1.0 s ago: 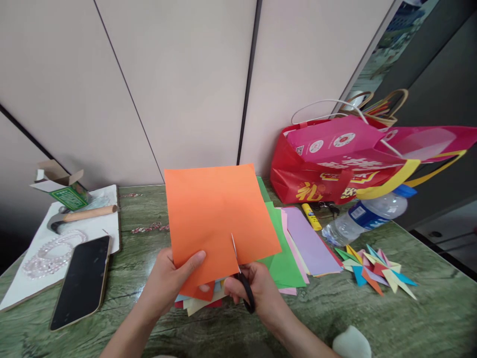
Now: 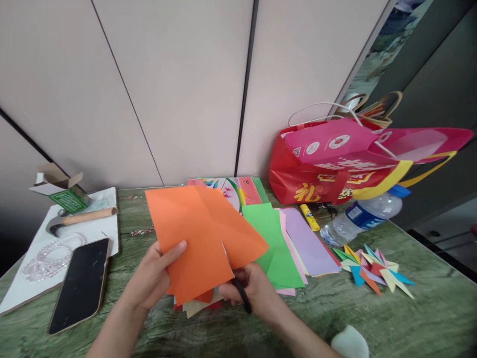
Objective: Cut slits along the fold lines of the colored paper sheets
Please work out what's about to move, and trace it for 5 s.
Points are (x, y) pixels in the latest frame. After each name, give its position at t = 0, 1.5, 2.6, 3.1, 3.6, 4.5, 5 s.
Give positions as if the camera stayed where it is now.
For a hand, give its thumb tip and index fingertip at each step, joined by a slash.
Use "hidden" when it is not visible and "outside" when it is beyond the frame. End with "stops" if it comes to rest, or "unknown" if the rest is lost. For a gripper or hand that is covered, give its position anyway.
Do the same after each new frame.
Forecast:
orange paper sheet: (206, 237) (202, 237) (208, 247) stops
black-handled scissors: (236, 282) (237, 294) (240, 283) stops
left hand: (187, 241)/(191, 233) (187, 243)/(187, 237) (198, 248)/(196, 246) (196, 249)/(195, 245) (196, 250)/(195, 247) stops
right hand: (217, 293)/(224, 289) (233, 335)/(207, 263) (223, 311)/(209, 266) (224, 306)/(210, 264) (219, 305)/(211, 265) (214, 300)/(214, 269) (214, 301)/(214, 271)

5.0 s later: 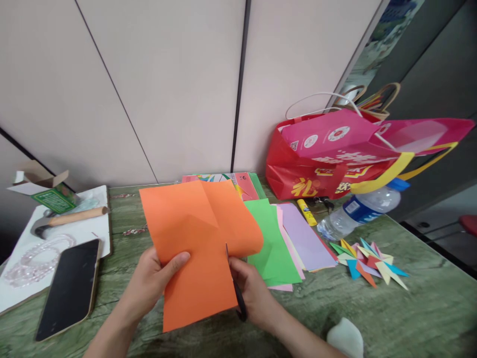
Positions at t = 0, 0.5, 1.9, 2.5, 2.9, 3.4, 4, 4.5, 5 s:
orange paper sheet: (201, 244) (201, 244) (203, 249) (203, 248) (203, 248) (203, 248) (209, 248) (209, 246) (209, 252)
left hand: (190, 253)/(191, 249) (190, 254)/(191, 250) (192, 256)/(194, 250) (193, 256)/(194, 251) (192, 255)/(193, 251) (193, 257)/(194, 254) (198, 258)/(198, 255) (193, 253)/(195, 243) (189, 244)/(189, 236)
right hand: (209, 304)/(208, 272) (208, 304)/(208, 275) (209, 298)/(211, 266) (210, 297)/(215, 275) (211, 289)/(216, 276) (215, 285)/(215, 277) (214, 284)/(215, 263) (212, 288)/(215, 268) (211, 293)/(214, 270)

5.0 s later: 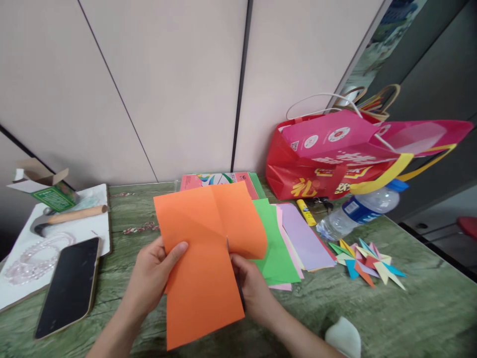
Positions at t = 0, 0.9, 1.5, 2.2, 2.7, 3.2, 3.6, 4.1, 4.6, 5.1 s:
orange paper sheet: (209, 251) (207, 251) (208, 252) (209, 263) (209, 261) (209, 261) (209, 261) (209, 258) (208, 267) (207, 267)
left hand: (189, 243)/(189, 235) (189, 244)/(188, 237) (189, 244)/(187, 237) (193, 248)/(192, 241) (193, 248)/(194, 239) (194, 248)/(194, 240) (194, 249)/(194, 239) (190, 245)/(192, 237) (193, 248)/(192, 250) (192, 249)/(191, 248)
right hand: (210, 291)/(213, 269) (215, 284)/(218, 276) (218, 278)/(217, 275) (214, 281)/(213, 269) (214, 282)/(214, 268) (215, 279)/(217, 271) (217, 277)/(219, 273) (215, 281)/(214, 272) (210, 292)/(207, 267) (210, 290)/(210, 271)

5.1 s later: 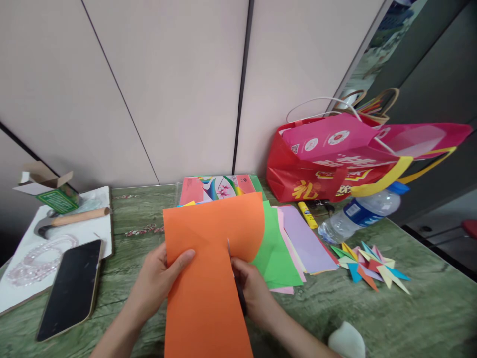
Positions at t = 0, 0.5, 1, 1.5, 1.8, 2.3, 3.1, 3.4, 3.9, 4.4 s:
right hand: (212, 293)/(212, 273) (220, 278)/(214, 271) (220, 277)/(212, 269) (222, 273)/(212, 269) (222, 274)/(213, 269) (221, 277)/(215, 274) (215, 287)/(216, 272) (220, 276)/(218, 272) (223, 274)/(218, 270) (219, 278)/(215, 270)

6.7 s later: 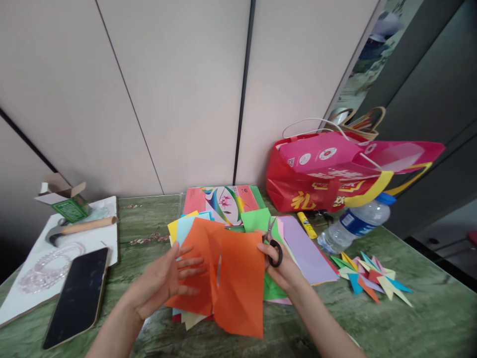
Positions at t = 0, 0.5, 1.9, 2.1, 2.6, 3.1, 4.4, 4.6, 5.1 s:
orange paper sheet: (222, 275) (224, 285) (220, 248) (211, 244) (192, 235) (190, 233) (194, 238) stops
black-handled scissors: (272, 246) (271, 248) (267, 242) (268, 242) (236, 315) (247, 270) (236, 290) stops
left hand: (182, 241)/(199, 247) (208, 271)/(210, 266) (201, 256)/(203, 254) (194, 250)/(195, 248) (183, 242)/(181, 239) (192, 248)/(190, 246) (198, 255)/(196, 252) stops
right hand: (259, 245)/(257, 234) (257, 244)/(257, 241) (252, 245)/(255, 231) (255, 240)/(258, 231) (222, 347)/(217, 314) (232, 271)/(228, 249) (223, 301)/(218, 287) stops

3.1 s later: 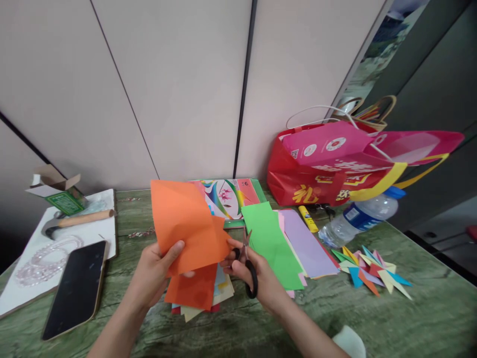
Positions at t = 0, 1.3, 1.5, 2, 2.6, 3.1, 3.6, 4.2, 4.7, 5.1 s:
orange paper sheet: (188, 227) (192, 232) (192, 233) (192, 233) (191, 232) (191, 233) (190, 233) (190, 233) (195, 236) (195, 237)
black-handled scissors: (247, 265) (235, 285) stops
left hand: (190, 243)/(188, 241) (196, 250)/(194, 247) (197, 249)/(195, 246) (196, 251)/(195, 249) (196, 251)/(195, 247) (196, 251)/(195, 247) (196, 251)/(195, 248) (196, 252)/(195, 248) (198, 254)/(198, 252) (200, 255)/(199, 256)
right hand: (231, 266)/(228, 243) (222, 297)/(217, 281) (222, 298)/(217, 282) (220, 299)/(216, 283) (220, 295)/(218, 283) (219, 292)/(220, 283) (218, 292)/(222, 286) (217, 291)/(223, 290) (219, 292)/(220, 283) (220, 290)/(221, 281)

